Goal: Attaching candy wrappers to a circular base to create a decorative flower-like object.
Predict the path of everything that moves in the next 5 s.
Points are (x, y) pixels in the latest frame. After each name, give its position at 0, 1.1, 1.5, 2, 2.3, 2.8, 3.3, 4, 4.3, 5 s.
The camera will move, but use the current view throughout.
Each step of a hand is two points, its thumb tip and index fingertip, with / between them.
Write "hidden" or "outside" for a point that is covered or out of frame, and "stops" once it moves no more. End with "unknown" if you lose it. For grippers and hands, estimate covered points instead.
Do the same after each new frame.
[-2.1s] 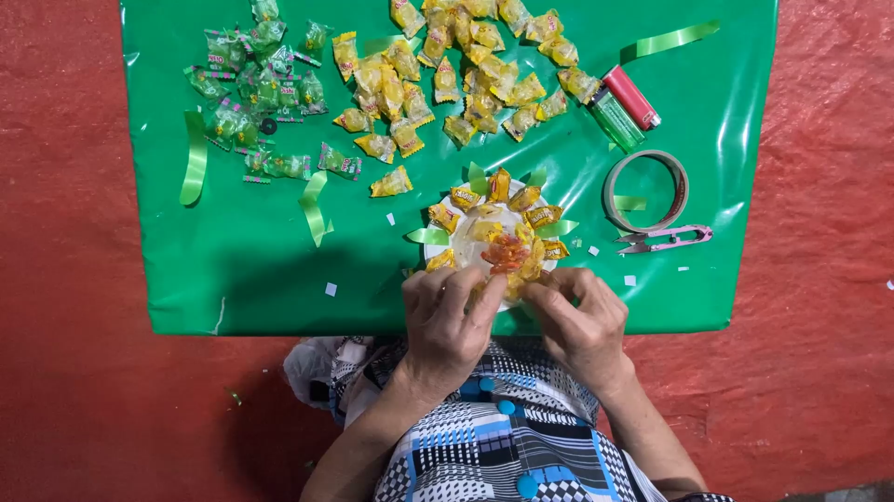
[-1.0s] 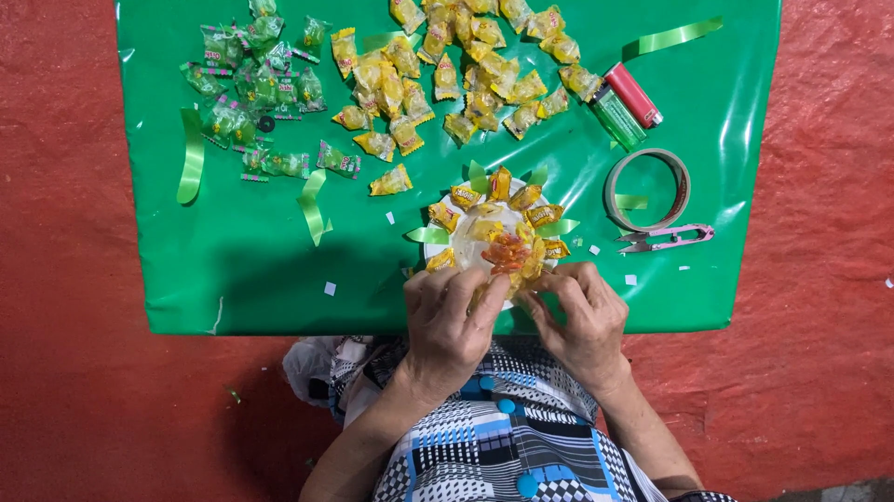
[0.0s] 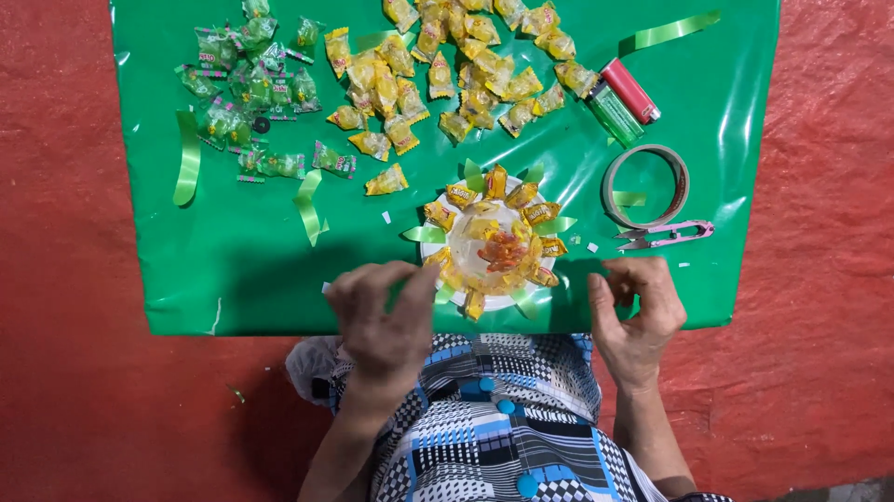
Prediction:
yellow wrapped candy: hidden hidden hidden hidden hidden (450, 289) (450, 290) (443, 295) (458, 328) (548, 354)
left hand: (427, 268)/(439, 266) (426, 273)/(419, 260) (433, 287)/(446, 277) (469, 301)/(446, 280) (449, 284)/(442, 278) (437, 290)/(442, 291) (446, 301)/(444, 304) (432, 298)/(438, 293) (437, 327)/(437, 331) (460, 316)/(431, 313)
right hand: (596, 268)/(603, 265) (601, 264)/(606, 256) (600, 264)/(603, 257) (601, 269)/(599, 266) (606, 271)/(608, 267) (609, 272)/(609, 268) (608, 274)/(609, 270) (613, 273)/(613, 269) (629, 297)/(637, 294) (568, 362)/(576, 354)

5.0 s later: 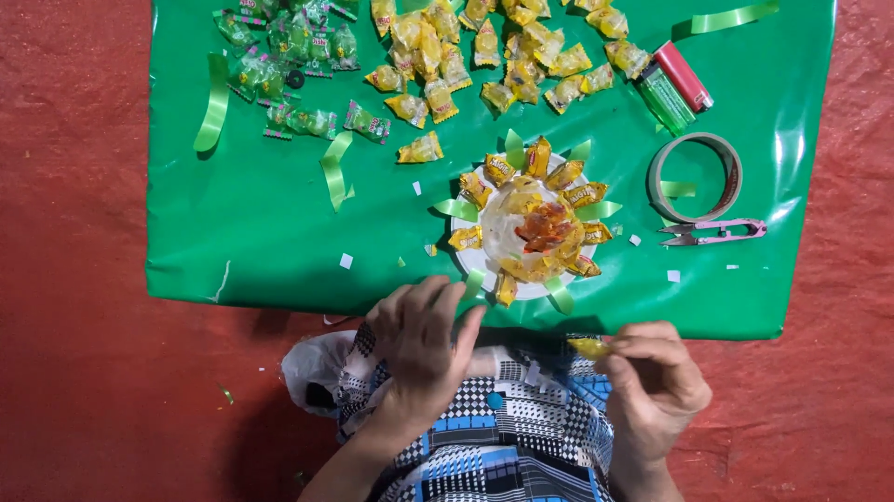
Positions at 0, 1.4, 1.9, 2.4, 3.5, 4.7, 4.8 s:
yellow wrapped candy: (588, 347) (618, 337) (589, 345) (543, 382) (501, 329) (493, 244) (494, 244)
left hand: (486, 304)/(459, 292) (472, 278)/(479, 270) (525, 350)/(519, 328) (531, 380)/(530, 390) (500, 345)/(510, 316) (493, 249)/(488, 232) (494, 248)/(489, 232)
right hand: (611, 356)/(620, 349) (641, 343)/(651, 336) (616, 351)/(628, 345) (573, 391)/(571, 383) (525, 345)/(510, 341) (643, 274)/(646, 272) (641, 274)/(645, 271)

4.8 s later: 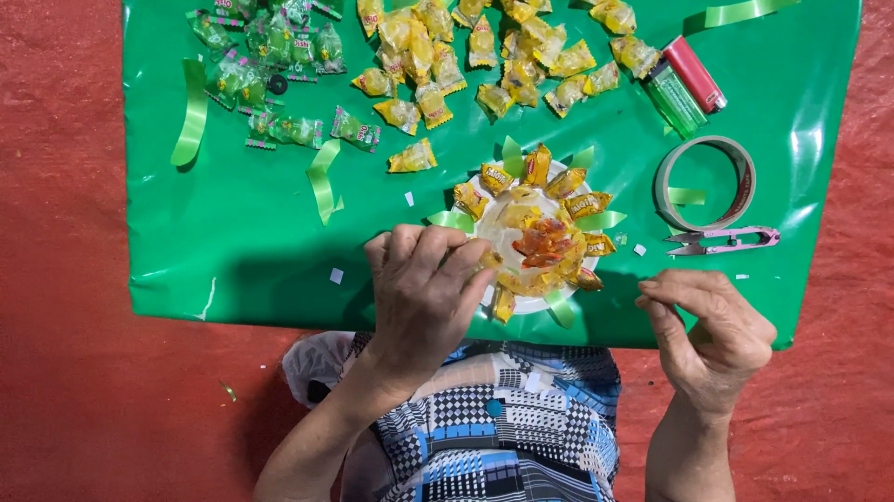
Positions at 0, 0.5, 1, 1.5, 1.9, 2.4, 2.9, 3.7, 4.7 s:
left hand: (491, 262)/(485, 248) (494, 262)/(483, 247) (489, 268)/(489, 246) (477, 263)/(485, 245) (485, 265)/(477, 250) (484, 264)/(479, 251) (483, 266)/(477, 255) (497, 265)/(485, 249) (414, 223)/(414, 213)
right hand: (646, 292)/(650, 288) (648, 293)/(648, 290) (649, 292)/(648, 289) (592, 302)/(625, 255) (594, 306)/(648, 216) (584, 298)/(642, 209) (588, 300)/(646, 212) (588, 292)/(641, 216) (594, 302)/(648, 218)

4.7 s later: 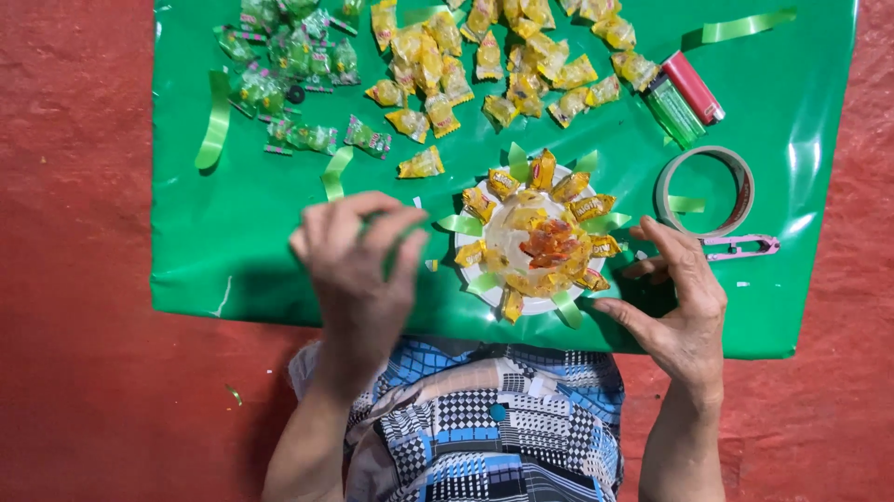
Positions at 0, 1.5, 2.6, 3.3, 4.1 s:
yellow wrapped candy: (420, 165) (555, 436) (520, 409) (529, 426) (531, 423)
left hand: (421, 225)/(421, 215) (536, 428)/(564, 422) (517, 418)/(510, 393) (524, 418)/(518, 419) (518, 430)/(519, 414)
right hand: (594, 306)/(646, 224) (536, 450)/(543, 405) (526, 414)/(530, 413) (537, 437)/(533, 410) (538, 432)/(546, 419)

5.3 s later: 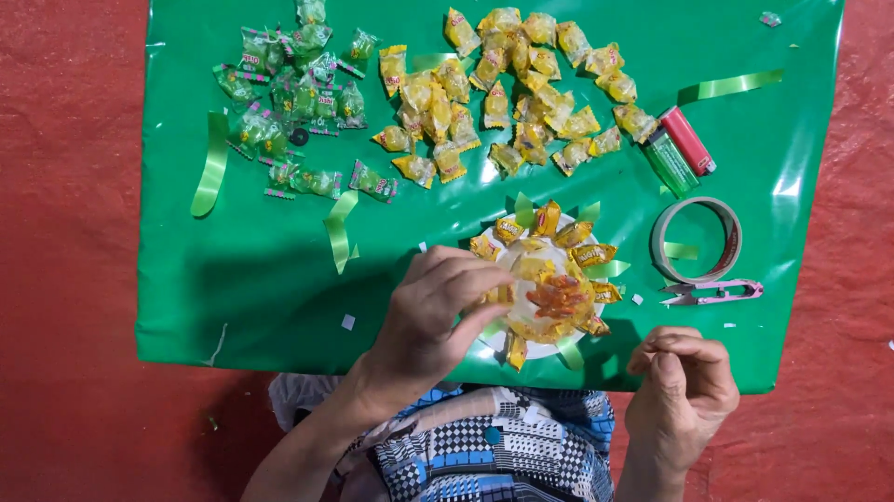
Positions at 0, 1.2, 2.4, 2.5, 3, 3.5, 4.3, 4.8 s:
left hand: (509, 306)/(507, 277) (493, 286)/(509, 271) (493, 320)/(496, 277) (496, 315)/(500, 277) (500, 311)/(503, 278) (498, 312)/(505, 281) (461, 179)/(417, 162) (460, 185)/(444, 176)
right hand: (663, 354)/(665, 347) (646, 332)/(646, 328) (645, 333)/(645, 329) (643, 332)/(644, 328) (643, 331)/(642, 329) (644, 332)/(643, 327) (659, 331)/(670, 319) (655, 331)/(659, 322)

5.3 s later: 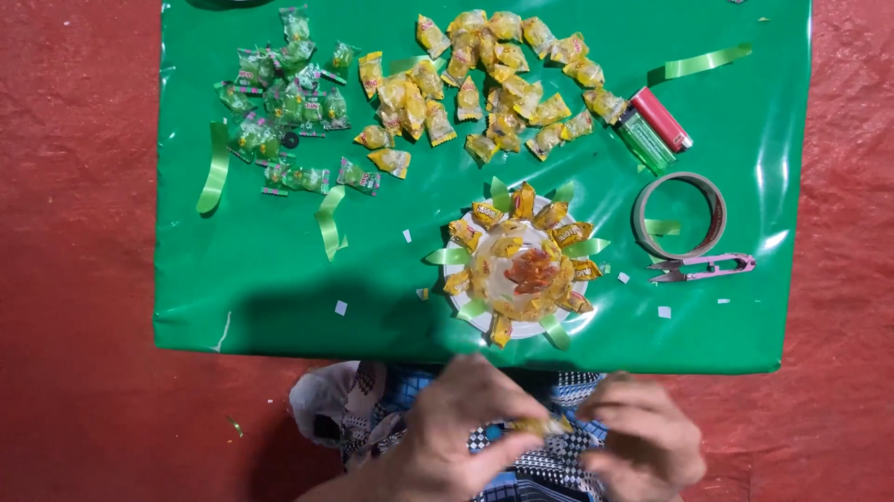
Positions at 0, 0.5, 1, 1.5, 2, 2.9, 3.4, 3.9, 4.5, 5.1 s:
yellow wrapped candy: (541, 425) (548, 429) (550, 428) (559, 453) (551, 475) (561, 487) (564, 490) (557, 498) (541, 477) (550, 440)
left hand: (545, 437)/(544, 421) (542, 437)/(529, 421) (542, 435)/(551, 393) (570, 456)/(572, 436) (572, 488)/(565, 465) (582, 492)/(573, 477) outside/(555, 478) (544, 500)/(543, 491) (559, 501)/(553, 464) (551, 441)/(547, 433)
right hand: (583, 462)/(601, 411) (564, 433)/(568, 406) (577, 438)/(579, 427) (584, 459)/(591, 453) (578, 474)/(599, 472) (592, 482)/(612, 492) (593, 485)/(616, 490) (582, 498)/(595, 492) (572, 475)/(568, 460) (568, 432)/(561, 437)

